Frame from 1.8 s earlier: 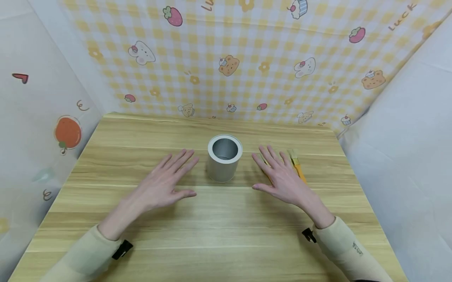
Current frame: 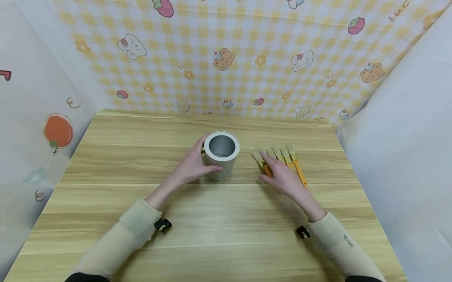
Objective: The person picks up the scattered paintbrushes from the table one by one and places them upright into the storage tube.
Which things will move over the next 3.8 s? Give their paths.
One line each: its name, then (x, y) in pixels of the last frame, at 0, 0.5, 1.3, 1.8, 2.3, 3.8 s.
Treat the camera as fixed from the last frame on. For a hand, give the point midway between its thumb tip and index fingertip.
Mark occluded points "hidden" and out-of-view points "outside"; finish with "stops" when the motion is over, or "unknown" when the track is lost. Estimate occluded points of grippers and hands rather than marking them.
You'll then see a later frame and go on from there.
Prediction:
white cylindrical storage tube: (222, 155) (222, 157) (221, 162) (221, 166) (221, 170) (220, 174)
orange-handled paintbrush: (266, 168) (265, 169) (261, 172) (267, 148) (249, 126) (220, 164)
left hand: (214, 151) (216, 153) (214, 159) (214, 165) (215, 169) (214, 172)
right hand: (258, 165) (261, 166) (259, 167) (265, 144) (245, 128) (217, 158)

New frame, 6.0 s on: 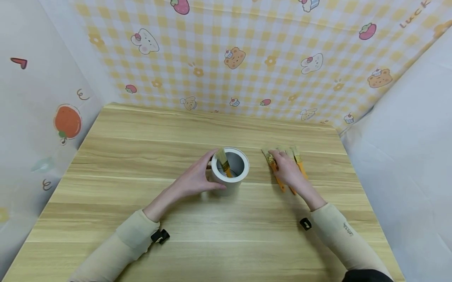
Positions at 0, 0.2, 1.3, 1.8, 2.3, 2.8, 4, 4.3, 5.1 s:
orange-handled paintbrush: (274, 168) (273, 168) (272, 129) (249, 134) (236, 150) (233, 158) (229, 163) stops
right hand: (271, 161) (271, 162) (272, 125) (249, 130) (236, 146) (231, 151) (268, 153) (274, 157) (281, 165)

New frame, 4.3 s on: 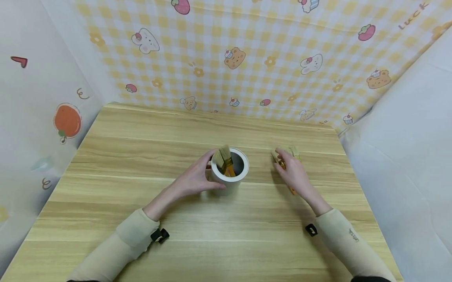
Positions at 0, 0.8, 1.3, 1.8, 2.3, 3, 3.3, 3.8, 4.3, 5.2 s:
orange-handled paintbrush: (283, 168) (283, 170) (281, 171) (281, 166) (271, 137) (247, 135) (242, 145) (237, 157) (231, 162) (231, 162)
right hand: (274, 157) (280, 164) (280, 166) (277, 158) (271, 126) (247, 127) (241, 137) (240, 147) (252, 144) (285, 157)

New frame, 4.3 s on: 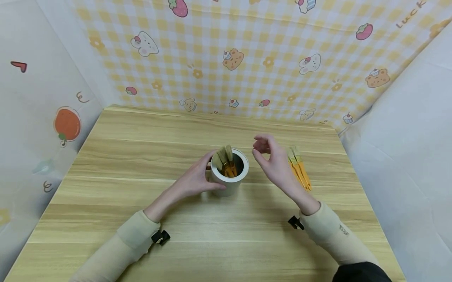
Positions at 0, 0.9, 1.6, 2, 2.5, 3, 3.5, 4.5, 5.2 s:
orange-handled paintbrush: (291, 169) (291, 169) (287, 167) (286, 167) (279, 157) (270, 127) (245, 137) (233, 162) (233, 162)
right hand: (252, 144) (285, 157) (287, 161) (286, 162) (278, 153) (270, 124) (245, 133) (249, 145) (278, 147)

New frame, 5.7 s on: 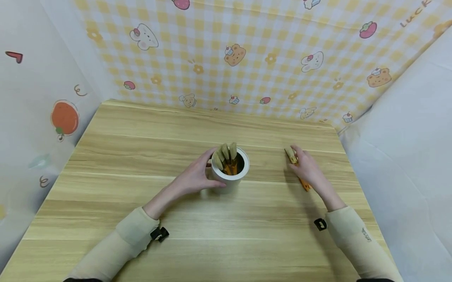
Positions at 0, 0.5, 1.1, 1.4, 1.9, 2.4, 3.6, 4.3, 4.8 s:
orange-handled paintbrush: (296, 165) (296, 167) (294, 166) (290, 161) (280, 140) (261, 129) (236, 160) stops
right hand: (289, 155) (293, 163) (295, 163) (289, 158) (278, 135) (258, 129) (257, 141) (281, 146) (296, 156)

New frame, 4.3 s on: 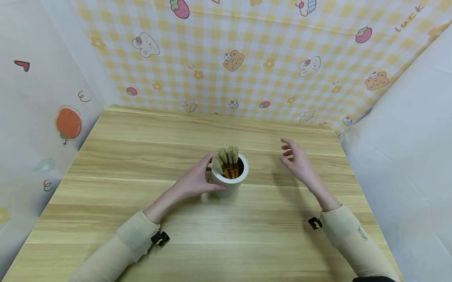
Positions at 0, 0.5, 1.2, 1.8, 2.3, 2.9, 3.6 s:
orange-handled paintbrush: (303, 167) (303, 167) (303, 167) (300, 159) (289, 137) (259, 134) (234, 166)
right hand: (280, 149) (296, 159) (304, 165) (299, 158) (287, 135) (258, 136) (243, 150)

